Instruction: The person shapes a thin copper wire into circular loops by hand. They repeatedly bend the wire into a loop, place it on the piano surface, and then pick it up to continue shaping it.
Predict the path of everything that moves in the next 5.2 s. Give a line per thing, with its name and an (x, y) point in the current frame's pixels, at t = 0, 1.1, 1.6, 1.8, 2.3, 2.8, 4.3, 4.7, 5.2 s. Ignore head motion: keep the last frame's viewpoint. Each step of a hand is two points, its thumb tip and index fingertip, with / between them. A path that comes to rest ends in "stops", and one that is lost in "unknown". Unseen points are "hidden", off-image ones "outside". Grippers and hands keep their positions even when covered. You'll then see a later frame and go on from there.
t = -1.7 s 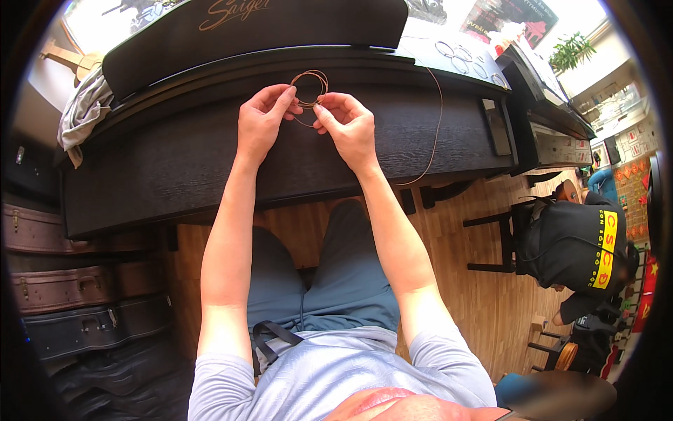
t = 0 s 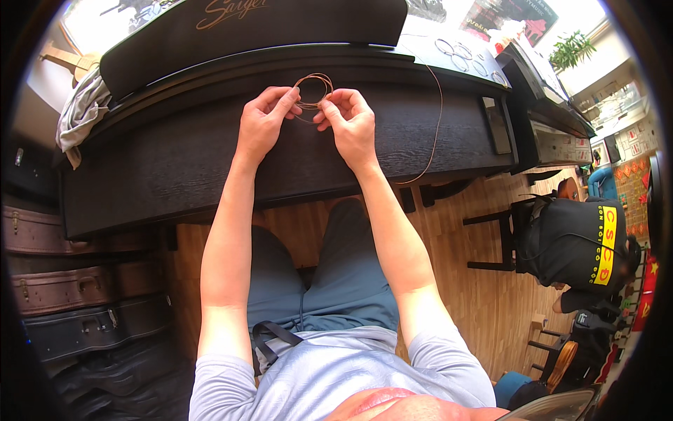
thin copper wire: (312, 91) (313, 89) (315, 90) (315, 92) (316, 97) (312, 98) (302, 103) (299, 102) (305, 114)
left hand: (294, 93)/(298, 93) (301, 95)/(302, 94) (303, 97)/(307, 98) (307, 100)/(309, 102) (310, 104)/(311, 106) (308, 101)/(308, 112) (297, 92)/(294, 77) (302, 97)/(289, 71) (308, 104)/(303, 87)

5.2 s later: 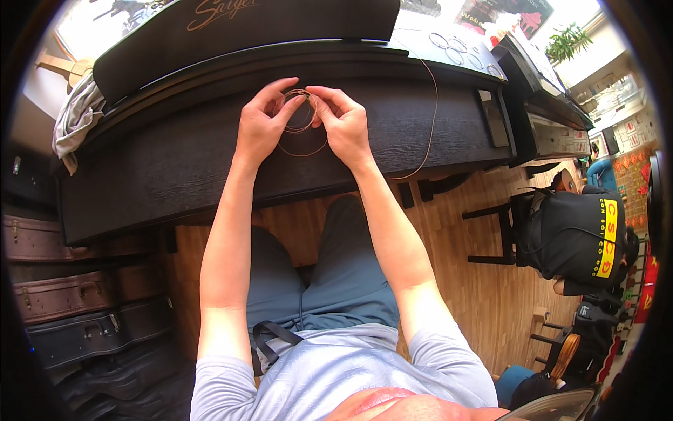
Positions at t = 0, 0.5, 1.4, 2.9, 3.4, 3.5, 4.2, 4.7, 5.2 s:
thin copper wire: (299, 112) (302, 116) (312, 101) (301, 105) (294, 107) (293, 105) (304, 96) (310, 96) (303, 104)
left hand: (301, 101)/(296, 85) (298, 101)/(298, 93) (277, 88)/(287, 80) (248, 81)/(294, 99) (217, 80)/(286, 82) (217, 81)/(285, 84) (263, 71)/(289, 102) (276, 76)/(289, 103) (275, 77)/(289, 100)
right hand: (312, 99)/(308, 90) (314, 101)/(310, 91) (328, 88)/(326, 81) (340, 81)/(334, 95) (332, 86)/(331, 105) (318, 89)/(323, 107) (369, 75)/(343, 90) (370, 59)/(363, 93) (349, 78)/(332, 92)

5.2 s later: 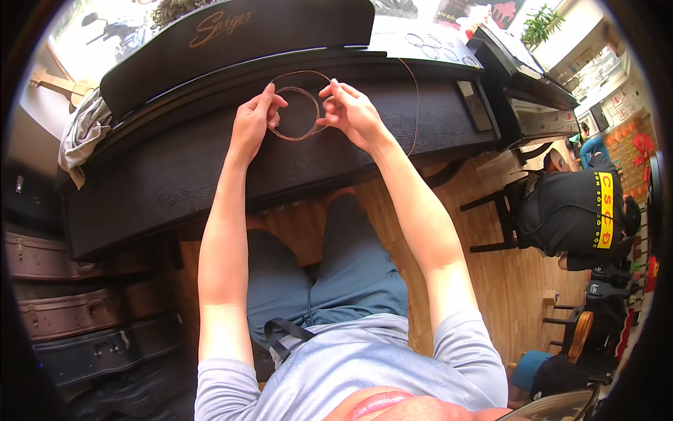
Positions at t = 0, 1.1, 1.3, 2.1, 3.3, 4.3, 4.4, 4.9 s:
thin copper wire: (298, 107) (401, 106) (397, 34) (462, 111) (399, 63) (401, 67) (399, 67) (406, 71)
left hand: (271, 86)/(285, 106) (385, 48)/(367, 64) outside/(337, 6) outside (345, 17)/(335, 15) (384, 27)/(387, 26) (376, 25)/(379, 24) (361, 25)/(355, 23)
right hand: (336, 81)/(322, 95) (466, 44)/(439, 51) (531, 87)/(508, 98) (485, 177)/(476, 179) (409, 100)/(412, 92) (409, 92)/(412, 87) (408, 93)/(411, 88) (417, 109)/(421, 103)

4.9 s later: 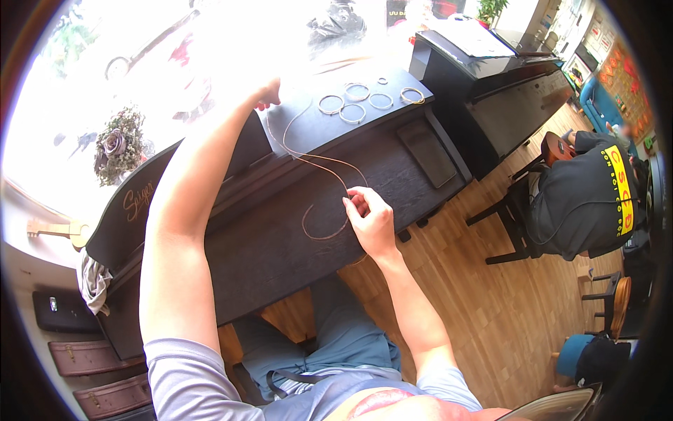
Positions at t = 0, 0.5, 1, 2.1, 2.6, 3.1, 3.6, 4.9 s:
thin copper wire: (321, 166) (313, 151) stops
coiled copper wire: hidden hidden hidden (288, 91) (243, 242) (234, 248) (245, 254) (239, 239)
left hand: (278, 102)/(273, 101) (311, 97)/(298, 85) (328, 102)/(326, 90) (294, 85)/(299, 81) (231, 241)/(231, 231) (230, 241)/(230, 231) (233, 246)/(236, 239) (227, 241)/(228, 227)
right hand: (348, 201)/(351, 192) (335, 192)/(347, 170) (374, 162)/(384, 161) (384, 161)/(389, 162) (393, 153)/(397, 156) (231, 237)/(232, 228) (240, 241)/(244, 238) (252, 229)/(250, 225)

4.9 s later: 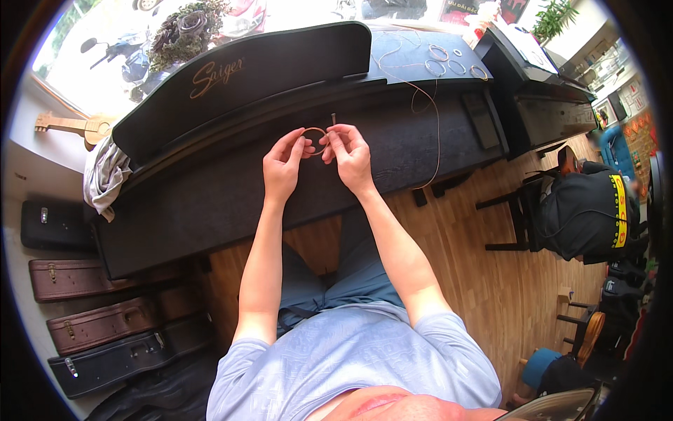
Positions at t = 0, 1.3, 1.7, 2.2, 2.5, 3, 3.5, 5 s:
left hand: (301, 140)/(302, 128) (301, 138)/(303, 133) (303, 141)/(303, 133) (290, 135)/(299, 131) (295, 137)/(303, 132) (299, 139)/(306, 133) (299, 138)/(307, 136) (302, 146)/(312, 150)
right hand: (333, 133)/(329, 130) (321, 145)/(313, 134) (319, 145)/(320, 131) (328, 138)/(331, 121) (333, 135)/(330, 135) (324, 142)/(324, 139) stops

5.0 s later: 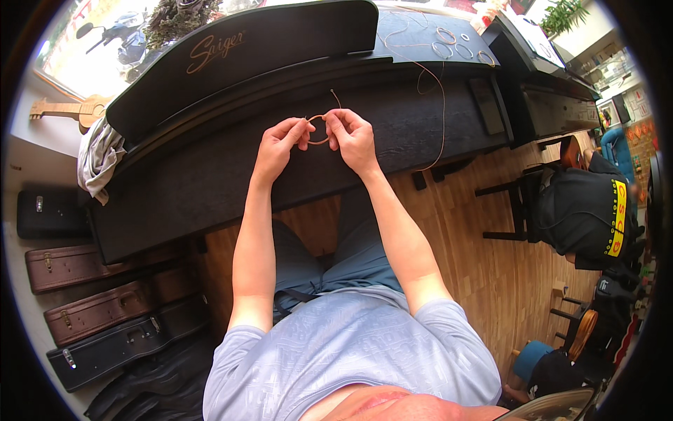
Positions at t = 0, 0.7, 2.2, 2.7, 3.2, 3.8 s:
coiled copper wire: (319, 128) (320, 126) (311, 117) (310, 120) (293, 109) (305, 112)
left hand: (302, 122)/(312, 127) (304, 123)/(310, 119) (296, 116)/(299, 103) (291, 114)/(299, 106) (278, 112)/(277, 97) (289, 115)/(293, 103)
right hand: (329, 116)/(324, 119) (331, 114)/(328, 116) (328, 117)/(326, 109) (331, 117)/(330, 118) (329, 118)/(339, 109) (318, 130)/(314, 124)

